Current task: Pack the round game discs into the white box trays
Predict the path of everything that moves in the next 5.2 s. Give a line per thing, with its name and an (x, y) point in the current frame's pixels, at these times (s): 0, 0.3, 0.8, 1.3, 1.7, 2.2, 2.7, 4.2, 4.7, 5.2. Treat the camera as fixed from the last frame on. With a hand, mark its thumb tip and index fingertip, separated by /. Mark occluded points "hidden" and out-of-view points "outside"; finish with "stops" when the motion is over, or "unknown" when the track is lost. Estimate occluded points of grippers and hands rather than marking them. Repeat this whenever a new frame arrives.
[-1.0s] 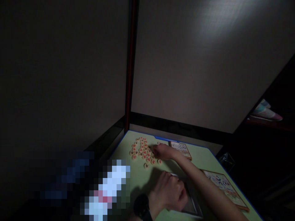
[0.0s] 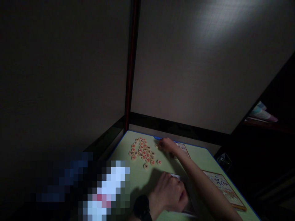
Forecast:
round wooden game disc: (159, 144) (160, 144) (178, 165) (174, 178) (166, 178) (166, 180) (166, 180) hidden hidden (168, 181)
round wooden game disc: hidden hidden (174, 164) (164, 158) (166, 163) (166, 161) (167, 161) (170, 174) (165, 176) (167, 178)
left hand: (184, 195)/(179, 192) (179, 183)/(177, 184) (177, 167)/(178, 163) (169, 160)/(164, 156) (168, 163)/(168, 159) (167, 162)/(167, 160) (165, 160)/(167, 158) (160, 164)/(161, 168) (161, 175)/(163, 177) (163, 174)/(163, 179)
right hand: (162, 147)/(159, 147) (163, 146)/(160, 144) (177, 172)/(172, 166) (175, 181)/(170, 179) (166, 183)/(164, 176) (170, 183)/(163, 180) (165, 181)/(164, 176) (171, 178)/(169, 175) (166, 180)/(165, 176) (171, 185)/(164, 178)

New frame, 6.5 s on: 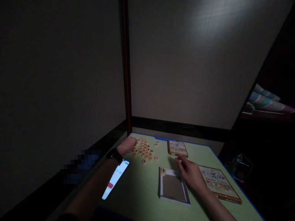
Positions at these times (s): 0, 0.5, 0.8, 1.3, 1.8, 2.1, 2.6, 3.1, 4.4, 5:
round wooden game disc: hidden hidden hidden hidden hidden (142, 144) (177, 157) (177, 158) (177, 158) (170, 159)
round wooden game disc: hidden hidden hidden hidden (143, 146) (142, 146) (174, 157) (163, 155) (161, 154) (167, 159)
left hand: (131, 146)/(135, 147) (133, 149)/(134, 150) (131, 150)/(134, 150) (135, 151)/(140, 151) (140, 151)/(142, 154) (139, 150)/(141, 151) (175, 160)/(181, 156) (162, 158)/(166, 153) (162, 158)/(163, 154) (170, 156)/(168, 156)
right hand: (177, 160)/(176, 161) (177, 163)/(175, 165) (176, 163)/(174, 166) (177, 163)/(175, 165) (176, 163)/(174, 166) (177, 162)/(175, 164) (177, 157)/(174, 153) (176, 157)/(176, 157) (175, 161)/(173, 155) (170, 162)/(168, 158)

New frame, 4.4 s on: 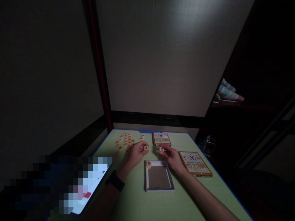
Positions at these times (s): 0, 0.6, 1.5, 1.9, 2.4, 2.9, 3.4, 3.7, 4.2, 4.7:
round wooden game disc: (161, 149) (155, 152) (154, 149) (148, 149) (147, 151) hidden hidden hidden hidden hidden
round wooden game disc: (146, 148) (152, 152) (135, 144) (128, 140) (129, 140) hidden hidden hidden hidden (141, 139)
round wooden game disc: hidden hidden hidden hidden hidden hidden hidden hidden (136, 142) (145, 138)
left hand: (147, 151)/(148, 147) (154, 149)/(153, 149) unknown
right hand: (159, 152)/(158, 147) (154, 155)/(153, 150) (157, 155)/(152, 153) (149, 151)/(148, 154) (149, 152)/(145, 154) (146, 145)/(140, 145) (136, 142)/(133, 144) (139, 141)/(135, 143) (139, 146)/(135, 146) (146, 139)/(144, 136)

